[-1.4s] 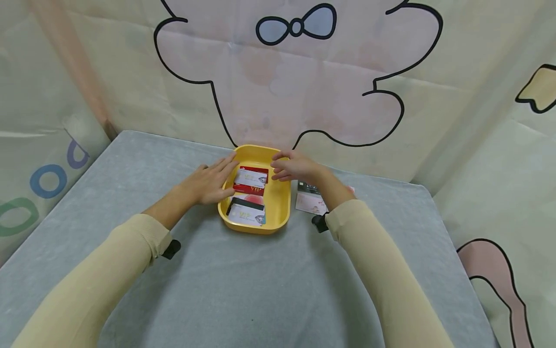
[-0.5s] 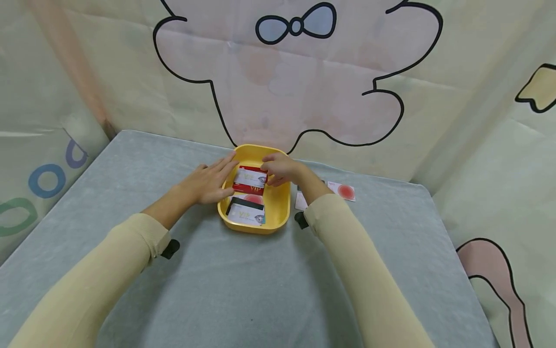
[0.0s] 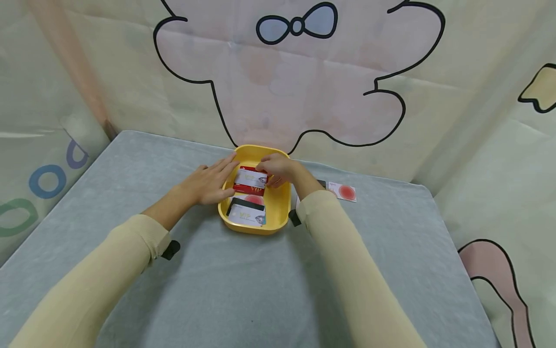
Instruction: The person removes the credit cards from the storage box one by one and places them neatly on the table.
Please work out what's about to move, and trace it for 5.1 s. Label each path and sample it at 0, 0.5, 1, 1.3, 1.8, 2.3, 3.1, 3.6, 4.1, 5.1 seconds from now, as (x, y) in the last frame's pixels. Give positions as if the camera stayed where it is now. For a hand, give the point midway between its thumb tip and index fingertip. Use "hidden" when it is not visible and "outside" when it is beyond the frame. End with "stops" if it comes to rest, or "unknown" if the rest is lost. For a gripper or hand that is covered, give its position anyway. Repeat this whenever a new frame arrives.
white patterned card: (251, 178) (250, 179) (249, 177) (250, 176) (249, 175) (246, 175) (255, 164) (265, 162) (293, 166) (336, 193)
right hand: (260, 167) (257, 169) (256, 167) (259, 164) (263, 164) (259, 166) (268, 159) (280, 155) (310, 158) (352, 187)

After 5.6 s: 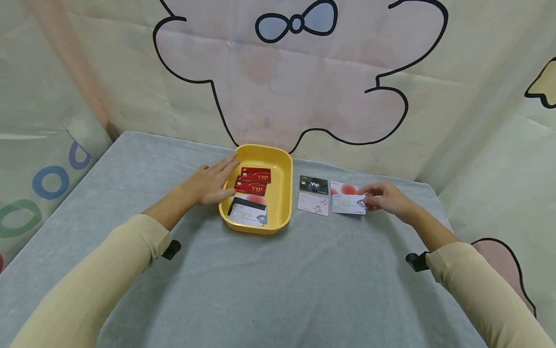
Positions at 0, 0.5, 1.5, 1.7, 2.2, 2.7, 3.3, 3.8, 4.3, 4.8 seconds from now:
right hand: (365, 197) (364, 204) (359, 189) (347, 177) (306, 160) (279, 165) (269, 165) (264, 166) (262, 168) (257, 167)

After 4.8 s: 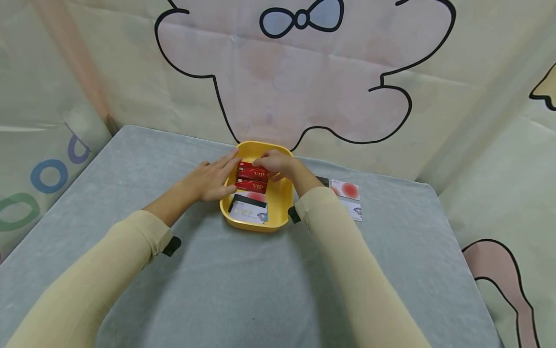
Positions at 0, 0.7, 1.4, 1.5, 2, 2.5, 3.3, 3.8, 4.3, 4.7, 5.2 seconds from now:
red VIP card: (253, 171) (252, 171) (252, 169) (252, 169) (249, 170) (259, 173) (293, 171) (312, 182) (325, 201) (320, 213) (315, 220)
right hand: (259, 165) (261, 162) (264, 161) (262, 161) (258, 162) (270, 162) (306, 161) (330, 174) (342, 194) (337, 205) (331, 216)

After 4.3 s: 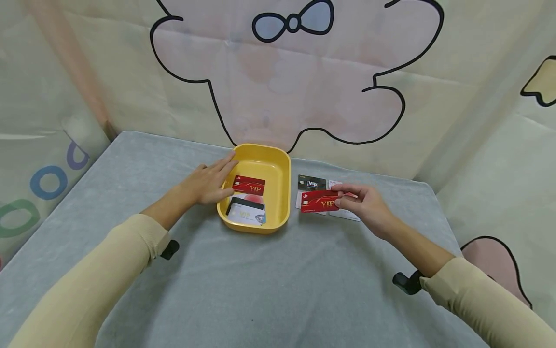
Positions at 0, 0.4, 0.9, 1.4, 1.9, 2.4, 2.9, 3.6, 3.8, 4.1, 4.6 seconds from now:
red VIP card: (320, 201) (316, 213) (311, 220) (311, 223) (305, 224) stops
right hand: (337, 194) (332, 205) (327, 216) (328, 222) (331, 216) (309, 180) (275, 172) (261, 170) (258, 169) (257, 166) (257, 172)

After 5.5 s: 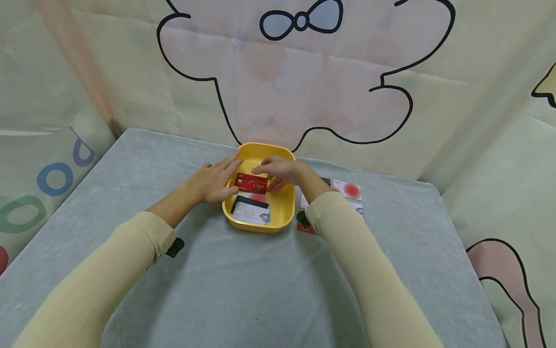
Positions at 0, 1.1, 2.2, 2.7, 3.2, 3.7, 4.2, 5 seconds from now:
red VIP card: (251, 183) (253, 177) (274, 178) (307, 192) (329, 206) (342, 222) (351, 230) (351, 229)
right hand: (260, 169) (262, 170) (288, 174) (324, 189) (347, 205) (359, 222) (369, 230) (366, 231)

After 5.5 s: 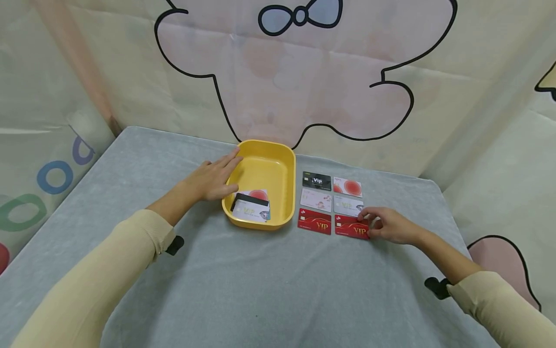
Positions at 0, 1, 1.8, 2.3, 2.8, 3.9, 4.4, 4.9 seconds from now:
right hand: (366, 229) (333, 189) (277, 177) (265, 181) (257, 190) (252, 185) (253, 184) (256, 195)

